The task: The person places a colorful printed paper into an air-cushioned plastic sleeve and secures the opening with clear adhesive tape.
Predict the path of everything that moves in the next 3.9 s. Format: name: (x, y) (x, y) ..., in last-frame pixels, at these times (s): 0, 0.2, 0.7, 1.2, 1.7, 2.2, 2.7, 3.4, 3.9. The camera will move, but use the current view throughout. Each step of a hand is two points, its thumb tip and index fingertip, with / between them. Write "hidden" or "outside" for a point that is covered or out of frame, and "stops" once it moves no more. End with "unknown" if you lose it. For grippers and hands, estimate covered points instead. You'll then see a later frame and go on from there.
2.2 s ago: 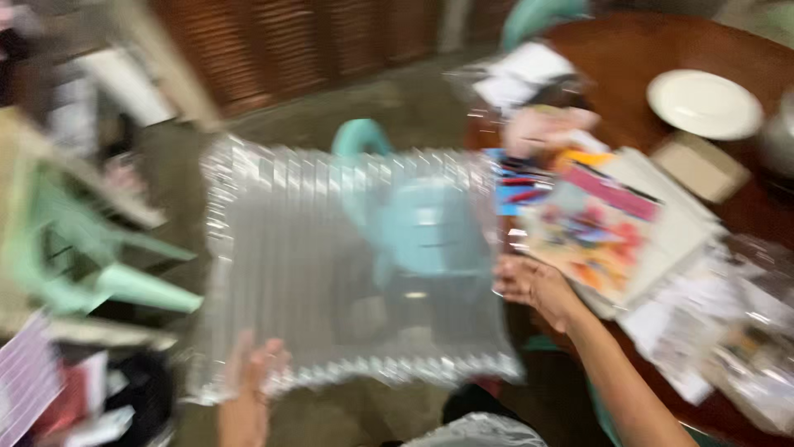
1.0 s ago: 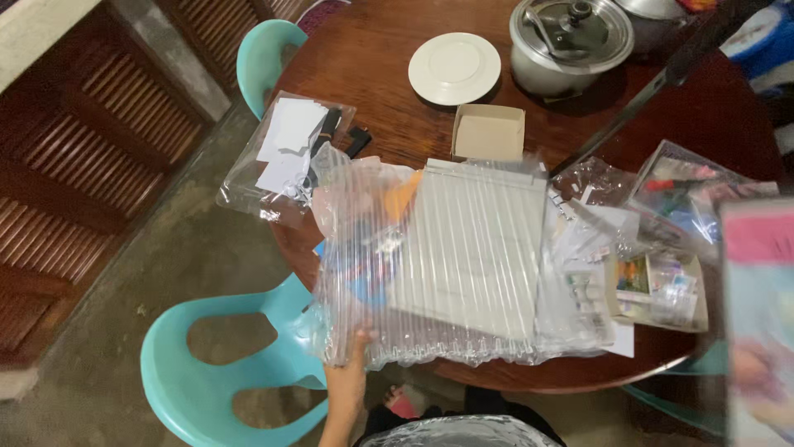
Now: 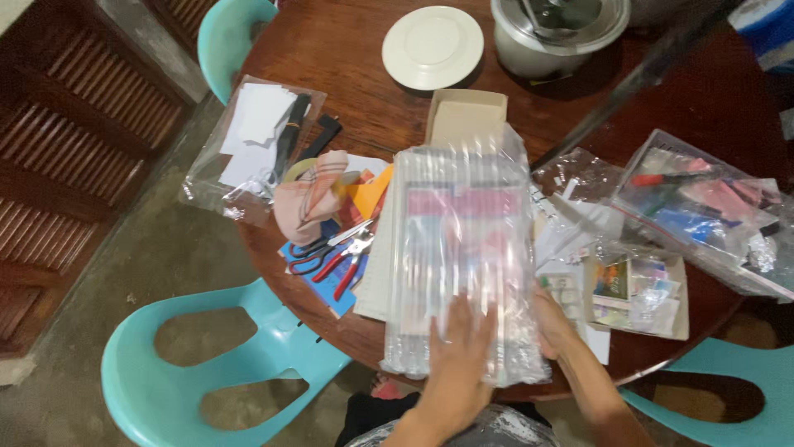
clear air-cushion plastic sleeve: (463, 261) (477, 264) (479, 263) (472, 264) (452, 263) (450, 225) (449, 244) (451, 240) (440, 238)
colorful floral printed paper: (464, 258) (474, 259) (481, 259) (474, 261) (455, 256) (443, 224) (438, 239) (447, 233) (433, 220)
left hand: (483, 373)/(485, 307) (510, 378)/(512, 311) (472, 311)/(469, 270) (438, 279)/(430, 244) (393, 264)/(381, 258) (381, 267)/(393, 243) (370, 268)/(385, 261) (378, 264)/(387, 255) (379, 186)/(392, 194)
right hand: (524, 279)/(521, 275) (553, 262)/(525, 270) (518, 270)/(518, 269) (514, 269)/(527, 257) (513, 250)/(511, 236) (507, 182)/(505, 166) (517, 191)/(513, 188) (513, 181)/(511, 181) (517, 228)/(498, 230)

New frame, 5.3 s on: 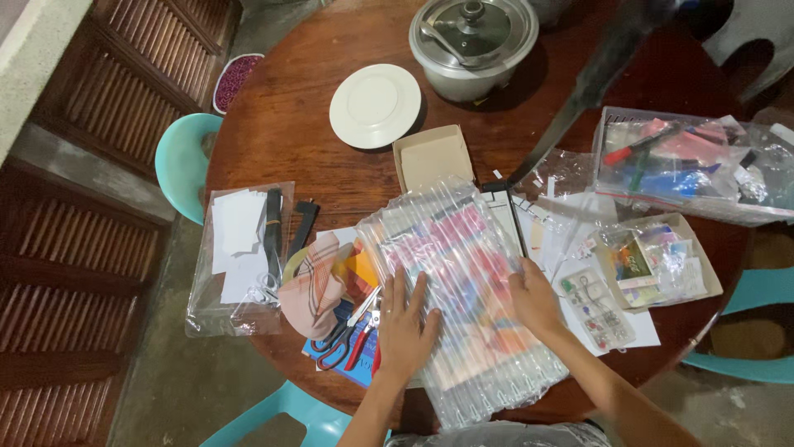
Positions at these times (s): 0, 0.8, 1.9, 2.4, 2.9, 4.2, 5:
clear air-cushion plastic sleeve: (462, 302) (457, 295) (479, 304) (491, 293) (445, 247) (404, 298) (420, 298)
colorful floral printed paper: (462, 296) (457, 292) (479, 301) (490, 286) (441, 248) (472, 278) (467, 273)
left hand: (436, 312)/(422, 274) (436, 296)/(422, 261) (337, 290)/(367, 272) (344, 294)/(367, 260) (366, 262)/(374, 251) (345, 369)/(344, 347) (390, 343)/(347, 311)
right hand: (517, 275)/(520, 260) (504, 262)/(516, 254) (533, 247)/(538, 227) (542, 248)/(526, 226) (552, 193)/(504, 215) (501, 280)/(501, 271) (498, 273)/(517, 249)

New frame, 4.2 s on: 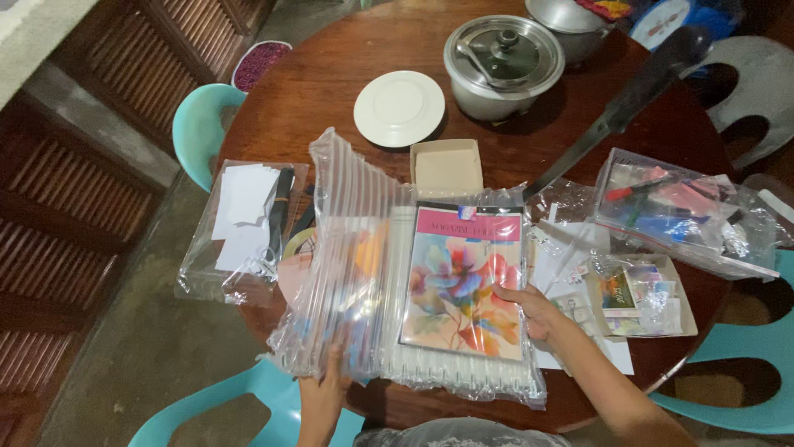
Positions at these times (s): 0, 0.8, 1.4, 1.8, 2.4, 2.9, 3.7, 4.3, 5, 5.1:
clear air-cushion plastic sleeve: (403, 286) (420, 287) (444, 286) (459, 292) (457, 288) (453, 285) (479, 302) (482, 296) (470, 287) (473, 291)
colorful floral printed paper: (465, 282) (462, 275) (449, 281) (451, 288) (455, 281) (448, 275) (473, 298) (473, 298) (476, 288) (473, 291)
left hand: (337, 343)/(337, 323) (383, 326)/(349, 287) (451, 376)/(454, 343) (455, 311)/(452, 274) (460, 308)/(459, 271) (455, 257)/(474, 217) (424, 358)/(444, 330) (386, 276)/(392, 278) (380, 287)/(389, 280) (377, 281)/(387, 283)
right hand: (494, 287)/(493, 281) (492, 279)/(512, 260) (480, 291)/(492, 280) (483, 293)/(499, 290) (499, 280)/(508, 282) (495, 260)/(495, 261) (469, 362)/(467, 353) (533, 327)/(594, 296) (548, 325)/(560, 300) (545, 325)/(559, 303)

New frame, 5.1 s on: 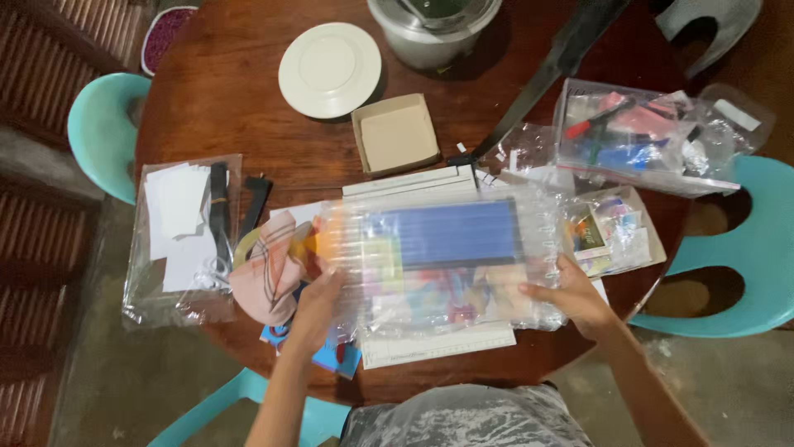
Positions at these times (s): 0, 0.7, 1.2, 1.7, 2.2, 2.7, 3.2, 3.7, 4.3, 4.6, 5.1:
clear air-cushion plastic sleeve: (444, 264) (451, 262) (448, 271) (423, 302) (419, 281) (433, 297) (438, 261) (422, 261) (444, 235) (437, 231) (428, 262)
colorful floral printed paper: (444, 264) (447, 262) (444, 267) (441, 285) (427, 242) (434, 228) (435, 258) (425, 260) (437, 231) (433, 226) (430, 259)
left hand: (341, 274)/(353, 273) (408, 314)/(402, 277) (410, 342)/(412, 324) (375, 277)/(378, 271) (388, 283)/(386, 261) (396, 414)/(408, 397) (394, 214)/(407, 205) (412, 203)/(414, 188) (401, 183)/(401, 181) (391, 283)/(401, 271) (405, 332)/(411, 322)
right hand: (522, 286)/(533, 258) (503, 337)/(485, 313) (501, 326)/(494, 313) (519, 267)/(512, 251) (477, 214)/(470, 178) (468, 190)/(457, 167) (470, 223)/(464, 207) (473, 198)/(465, 217) (472, 198)/(472, 194) (470, 283)/(471, 278) (464, 323)/(447, 305)

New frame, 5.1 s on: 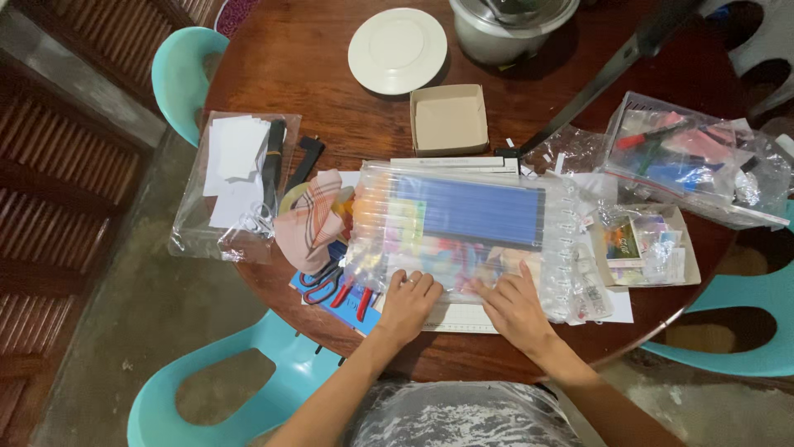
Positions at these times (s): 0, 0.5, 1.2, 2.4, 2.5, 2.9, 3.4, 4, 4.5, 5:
clear air-cushion plastic sleeve: (462, 238) (466, 242) (466, 213) (451, 241) (451, 238) (452, 242) (449, 246) (444, 241) stops
colorful floral printed paper: (464, 236) (460, 239) (464, 217) (448, 240) (448, 237) (449, 244) stops
pink plaid cloth: (310, 223) (310, 223) (310, 223) (310, 223) (310, 223) (310, 223) (310, 223) (286, 162) (345, 118) (345, 118)
roll of clear adhesive tape: (296, 200) (296, 200) (296, 200) (296, 200) (296, 200) (296, 200) (296, 200) (296, 200) (308, 213) (285, 211)
left hand: (428, 300)/(435, 292) (424, 269)/(432, 266) (404, 262)/(396, 241) (469, 263)/(452, 223) (474, 270)/(464, 227) (471, 275)/(465, 230) (454, 280)/(431, 240) (276, 183)/(280, 172) (320, 237)/(321, 228) (304, 264)/(306, 237)
right hand: (487, 303)/(473, 281) (503, 293)/(487, 273) (542, 240)/(531, 231) (504, 266)/(510, 264) (503, 263)/(509, 264) (504, 271)/(509, 268) (466, 246)/(459, 214) (432, 262)/(448, 212) (413, 252)/(428, 201) (306, 228)/(309, 204)

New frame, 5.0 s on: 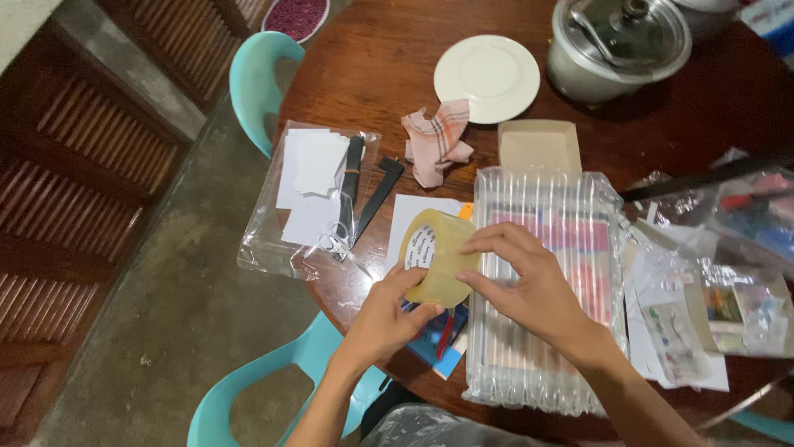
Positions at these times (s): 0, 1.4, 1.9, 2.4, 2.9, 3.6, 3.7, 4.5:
roll of clear adhesive tape: (438, 258) outside outside outside outside outside outside outside
small silver scissors: (342, 246) (342, 246) (342, 246) (342, 246) (346, 244) outside outside outside
left hand: (438, 311)/(434, 280) outside (476, 427)/(469, 422) (390, 297)/(384, 272) (334, 240)/(343, 227) outside/(486, 445) outside outside
right hand: (464, 281)/(465, 254) outside outside outside outside outside outside outside

